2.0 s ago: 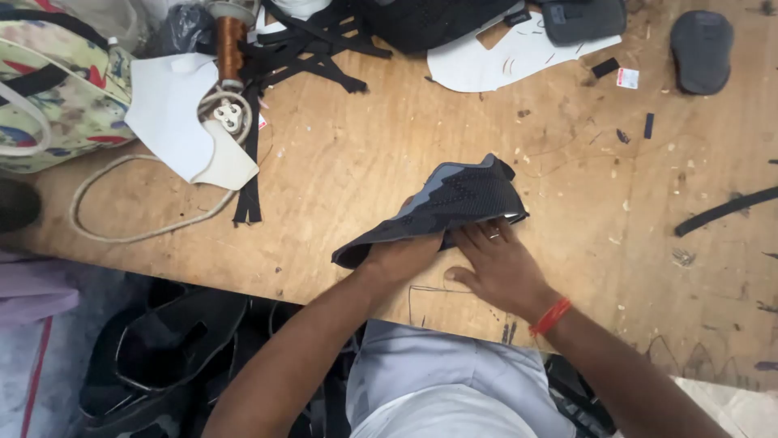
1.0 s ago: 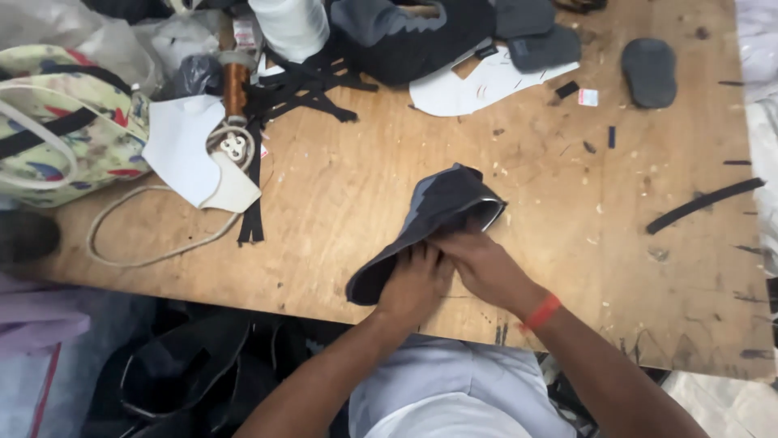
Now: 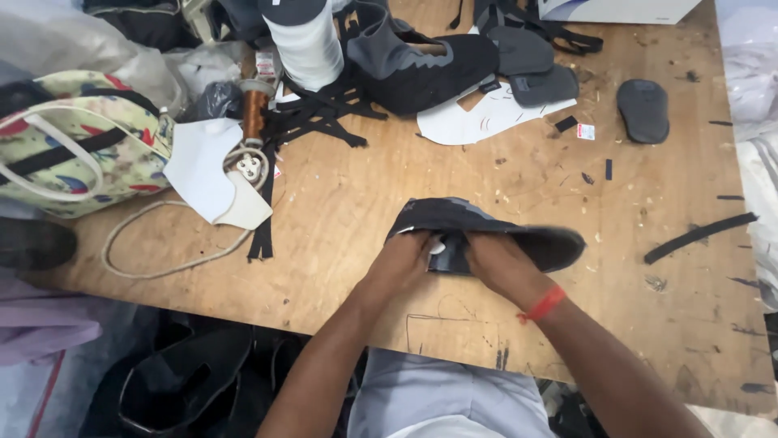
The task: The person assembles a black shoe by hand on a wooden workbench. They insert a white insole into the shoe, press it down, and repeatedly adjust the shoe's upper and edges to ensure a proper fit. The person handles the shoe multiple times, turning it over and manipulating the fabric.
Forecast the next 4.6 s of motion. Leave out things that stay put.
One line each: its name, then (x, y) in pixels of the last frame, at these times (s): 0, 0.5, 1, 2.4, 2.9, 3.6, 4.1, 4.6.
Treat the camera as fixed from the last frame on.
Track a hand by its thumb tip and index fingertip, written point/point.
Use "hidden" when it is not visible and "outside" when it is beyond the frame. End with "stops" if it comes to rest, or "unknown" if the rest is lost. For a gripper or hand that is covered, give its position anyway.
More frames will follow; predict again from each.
black and grey shoe upper: (474, 229) (477, 233) (477, 236) (466, 241) (471, 235) (384, 339) hidden hidden
black and grey shoe upper: (419, 63) (419, 63) (419, 63) (419, 63) (419, 63) (419, 63) (440, 49) (503, 130)
left hand: (433, 249)/(440, 231) (436, 242)/(442, 219) (439, 252)/(439, 238) (468, 308)/(455, 252) (469, 331)/(457, 272) (378, 314)/(376, 312) (432, 89)/(449, 74) (460, 138)/(450, 133)
right hand: (470, 250)/(454, 217) (452, 255)/(453, 223) (467, 238)/(464, 223) (482, 292)/(460, 287) (448, 273)/(433, 255) (474, 367)/(458, 353) (512, 339)/(503, 331) (532, 281)/(554, 254)

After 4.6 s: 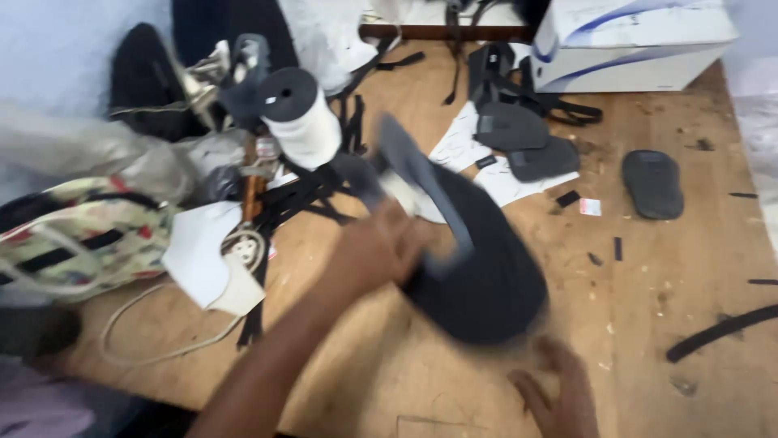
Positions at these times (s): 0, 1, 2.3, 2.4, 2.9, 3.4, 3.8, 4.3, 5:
black and grey shoe upper: (456, 243) (456, 337) (451, 294) (451, 297) (467, 301) (462, 269) (455, 287) (465, 325) (443, 285)
left hand: (422, 237)/(414, 230) (404, 366)/(407, 337) (436, 340)/(431, 310) (432, 337)/(433, 311) (454, 345)/(453, 316) (457, 343)/(448, 305) (453, 342)/(451, 318) (464, 338)/(464, 305) (424, 310)/(428, 293)
right hand: (525, 372)/(545, 341) (514, 354)/(503, 329) (461, 319)/(471, 298) (463, 322)/(468, 301) (471, 312)/(476, 303) (456, 271)/(454, 260) (456, 316)/(455, 312) (472, 325)/(466, 301) (467, 363)/(468, 357)

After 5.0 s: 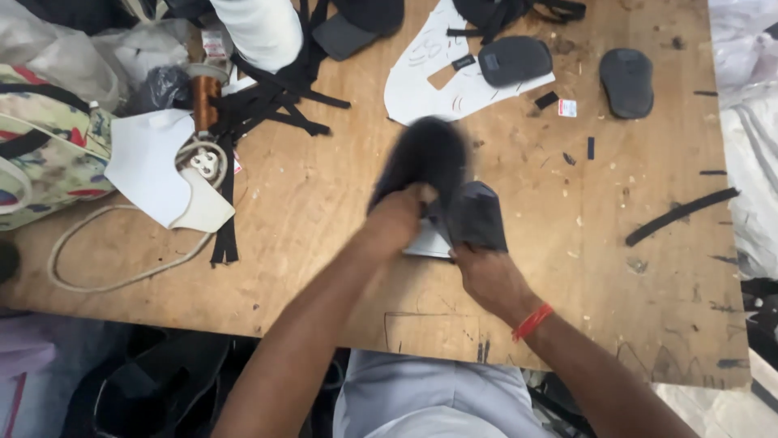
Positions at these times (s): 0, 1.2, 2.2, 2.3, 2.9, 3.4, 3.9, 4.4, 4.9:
black and grey shoe upper: (440, 189) (431, 217) (452, 233) (453, 243) (455, 236) (465, 227) (410, 214) (394, 230) (398, 240)
left hand: (420, 214)/(424, 199) (426, 270)/(429, 237) (434, 255)/(440, 229) (436, 266)/(438, 237) (427, 257)/(432, 239) (434, 241)/(450, 230) (418, 219)/(421, 201) (416, 235)/(406, 197) (421, 250)/(421, 208)
right hand: (459, 263)/(459, 259) (454, 246)/(433, 224) (462, 239)/(435, 222) (466, 243)/(444, 222) (443, 241)/(438, 229) (497, 242)/(478, 219) (423, 261)/(427, 224) (429, 232)/(417, 203) (431, 239)/(421, 208)

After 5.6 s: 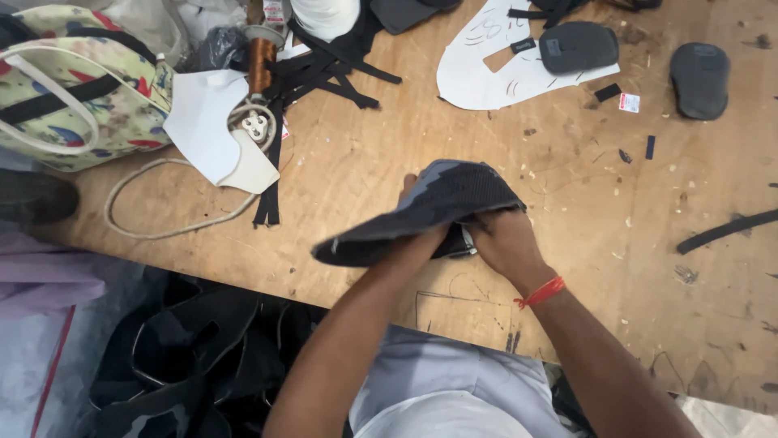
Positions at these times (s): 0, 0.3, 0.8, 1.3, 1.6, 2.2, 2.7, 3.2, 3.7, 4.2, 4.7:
black and grey shoe upper: (432, 212) (434, 213) (436, 234) (443, 238) (428, 236) (488, 220) (489, 228) (494, 224) (494, 216) (484, 222) (481, 229)
left hand: (451, 225)/(446, 202) (429, 229)/(426, 204) (435, 246)/(436, 217) (451, 293)/(455, 264) (466, 305)/(460, 271) (474, 253)/(451, 203) (459, 260)/(450, 226) (449, 220)/(448, 201) (449, 237)/(447, 223) (453, 258)/(444, 232) (473, 285)/(461, 231)
right hand: (469, 222)/(465, 209) (466, 246)/(469, 242) (446, 293)/(457, 254) (445, 253)/(439, 231) (452, 291)/(442, 265) (465, 316)/(464, 310) (482, 231)/(472, 211) (453, 228)/(462, 202) (475, 213)/(467, 191) (487, 228)/(481, 212) (492, 279)/(462, 266)

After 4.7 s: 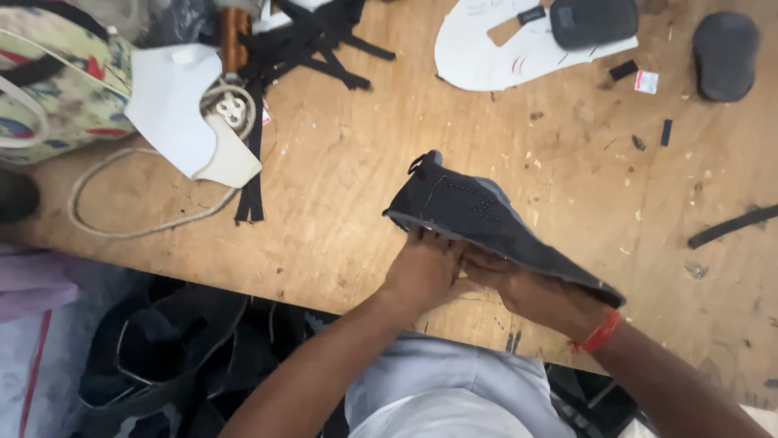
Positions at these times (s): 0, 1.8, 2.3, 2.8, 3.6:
black and grey shoe upper: outside outside outside (545, 187) (540, 263)
left hand: (478, 284)/(464, 227) outside outside (511, 192)/(529, 150) (482, 168)/(530, 121)

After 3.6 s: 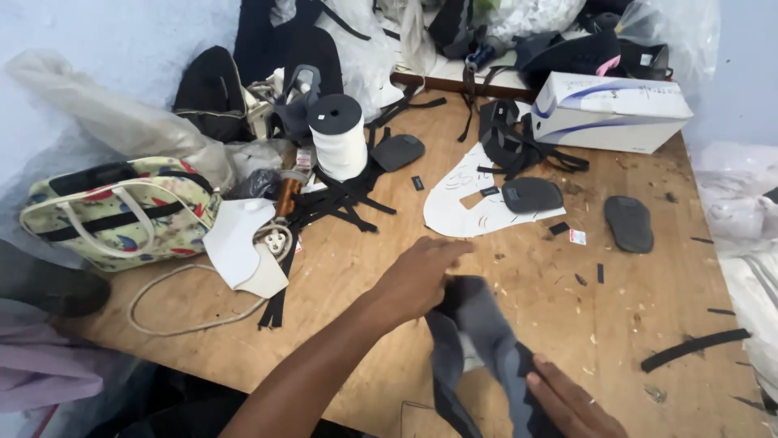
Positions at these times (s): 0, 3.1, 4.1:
black and grey shoe upper: (484, 353) (479, 317) (480, 305)
left hand: (441, 283)/(470, 252) (482, 403)/(478, 376) (480, 352)/(475, 333)
right hand: (557, 406)/(537, 375) (489, 336)/(487, 338) (474, 320)/(471, 311)

